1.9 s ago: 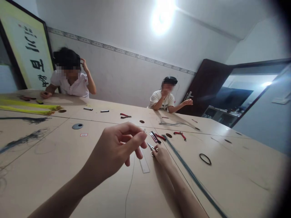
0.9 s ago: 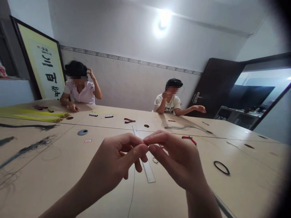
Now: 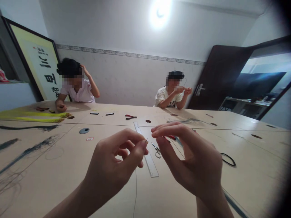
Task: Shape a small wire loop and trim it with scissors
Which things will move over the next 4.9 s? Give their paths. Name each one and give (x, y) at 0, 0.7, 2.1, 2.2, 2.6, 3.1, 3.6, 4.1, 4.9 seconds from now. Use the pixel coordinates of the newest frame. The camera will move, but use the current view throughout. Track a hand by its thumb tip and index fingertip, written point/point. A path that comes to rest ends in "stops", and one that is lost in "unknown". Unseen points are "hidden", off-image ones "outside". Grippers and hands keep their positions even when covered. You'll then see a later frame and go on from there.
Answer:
thin wire: (136, 180) (138, 187) (93, 215) (102, 209) outside (106, 217) (109, 213) (112, 212) (113, 198)
left hand: (143, 143)/(147, 151) (142, 144)/(146, 152) (118, 142)/(114, 163) (119, 142)/(116, 161) (120, 148)/(120, 170) (127, 147)/(143, 151) (130, 137)/(136, 134) (132, 142)/(130, 150) (131, 140)/(131, 148)
right hand: (156, 138)/(154, 139) (168, 126)/(168, 129) (136, 132)/(137, 132) (131, 129)/(127, 130) (121, 142)/(111, 148) (137, 137)/(131, 148) (129, 128)/(127, 136) (136, 130)/(126, 142) (132, 133)/(131, 139)

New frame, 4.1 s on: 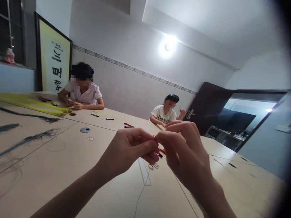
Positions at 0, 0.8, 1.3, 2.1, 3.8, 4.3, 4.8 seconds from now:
thin wire: (147, 179) (140, 177) (143, 178) (144, 180) hidden hidden hidden
small metal scissors: (153, 165) (153, 165) (153, 165) (153, 162) (147, 146) (162, 148) (178, 151)
left hand: (159, 141)/(160, 145) (153, 141)/(153, 146) (155, 138)/(153, 146) (150, 139)/(150, 144) unknown
right hand: (160, 135)/(158, 140) (154, 137)/(151, 140) (156, 136)/(153, 141) (157, 163)/(158, 162) (150, 162)/(153, 159) unknown

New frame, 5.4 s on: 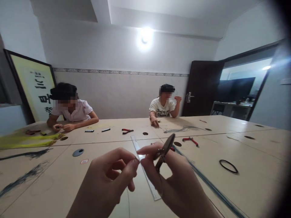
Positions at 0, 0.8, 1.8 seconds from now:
thin wire: (137, 160) (125, 181) (124, 175)
small metal scissors: (164, 154) (160, 161) (172, 165)
left hand: (137, 158)/(139, 170) (126, 141)/(126, 148) (125, 138)/(122, 143)
right hand: (144, 157)/(139, 157) (151, 165)/(164, 175) (148, 167)/(159, 176)

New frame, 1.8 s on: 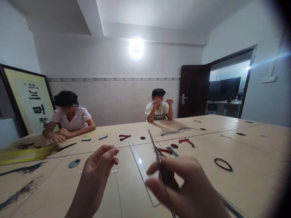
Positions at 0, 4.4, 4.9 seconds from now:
thin wire: (117, 180) (120, 212) (120, 213)
left hand: (117, 145)/(115, 150) (118, 174)/(119, 184) (117, 173)/(119, 182)

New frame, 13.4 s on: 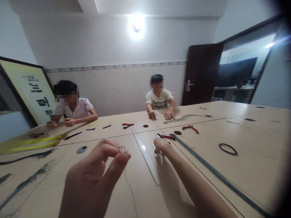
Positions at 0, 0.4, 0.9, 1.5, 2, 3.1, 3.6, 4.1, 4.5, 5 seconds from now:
thin wire: (128, 182) (128, 182) (138, 185) (140, 188) (142, 187) hidden outside hidden hidden hidden
left hand: (125, 150)/(122, 167) (128, 150)/(128, 166) (138, 155)/(139, 170) (138, 156)/(140, 171) (138, 156)/(139, 174) unknown
right hand: (148, 145)/(149, 141) (135, 140)/(130, 140) (138, 161)/(135, 164) (144, 152)/(139, 163) (144, 155)/(141, 161) unknown

